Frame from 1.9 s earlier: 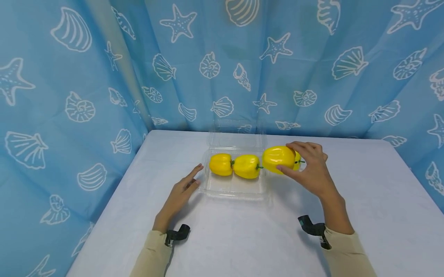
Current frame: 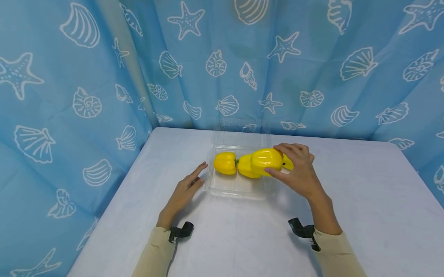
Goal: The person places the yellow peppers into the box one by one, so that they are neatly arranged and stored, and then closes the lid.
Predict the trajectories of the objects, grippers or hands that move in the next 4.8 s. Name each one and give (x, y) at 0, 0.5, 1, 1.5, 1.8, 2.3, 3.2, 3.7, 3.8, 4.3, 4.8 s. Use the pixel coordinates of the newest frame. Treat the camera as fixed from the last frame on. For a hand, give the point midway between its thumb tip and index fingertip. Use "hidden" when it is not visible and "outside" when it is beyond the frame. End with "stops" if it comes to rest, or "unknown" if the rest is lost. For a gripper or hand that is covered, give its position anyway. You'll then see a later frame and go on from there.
yellow bell pepper: (267, 162) (260, 164) (255, 165) (249, 166) (246, 167) (237, 169) (226, 174) (225, 176) stops

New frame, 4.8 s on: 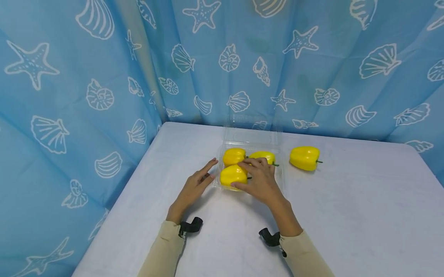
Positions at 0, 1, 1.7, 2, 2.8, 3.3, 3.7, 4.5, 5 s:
right hand: (237, 172) (254, 165) (284, 156) (296, 154) (319, 154) (316, 152) stops

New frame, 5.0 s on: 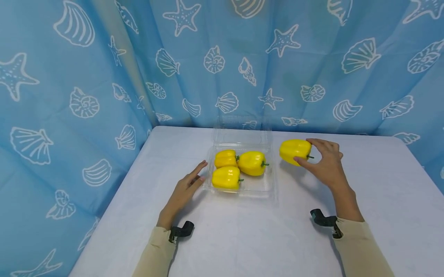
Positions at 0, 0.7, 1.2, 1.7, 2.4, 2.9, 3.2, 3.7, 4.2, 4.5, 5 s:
yellow bell pepper: (296, 152) (293, 154) (288, 156) (281, 159) (272, 163) (268, 165) (264, 167) (259, 171) (256, 175) stops
right hand: (302, 149) (300, 151) (294, 153) (288, 156) (280, 160) (276, 163) (273, 164) (267, 168) (264, 170) (263, 172) (262, 174)

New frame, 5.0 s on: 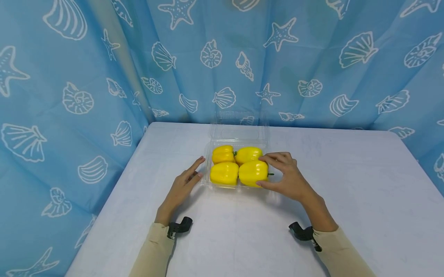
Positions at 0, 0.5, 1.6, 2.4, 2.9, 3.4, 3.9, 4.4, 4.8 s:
right hand: (260, 170) (259, 171) (266, 158) (276, 146) (273, 139) (271, 133) stops

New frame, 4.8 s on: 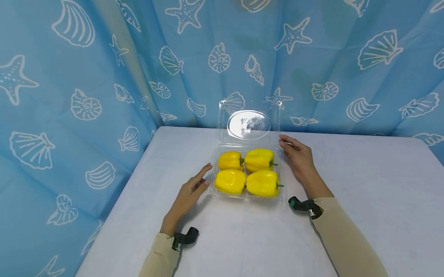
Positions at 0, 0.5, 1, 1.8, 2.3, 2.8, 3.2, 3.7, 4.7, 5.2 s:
right hand: (281, 139) (283, 139) (284, 142) (284, 146) (284, 148) (285, 151) (287, 151) (285, 155) (294, 161) (292, 191)

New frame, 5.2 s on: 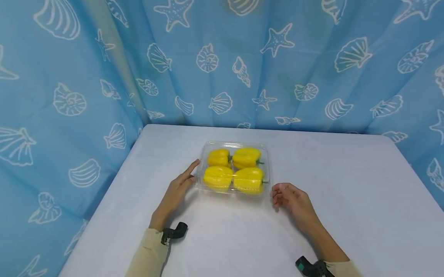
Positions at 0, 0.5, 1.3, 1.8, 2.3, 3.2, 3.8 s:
left hand: (201, 168) (201, 168) (201, 168) (202, 169) (202, 168) (202, 177) (202, 185)
right hand: (276, 185) (270, 193) (268, 193) (270, 193) (272, 181) (270, 178) (270, 177)

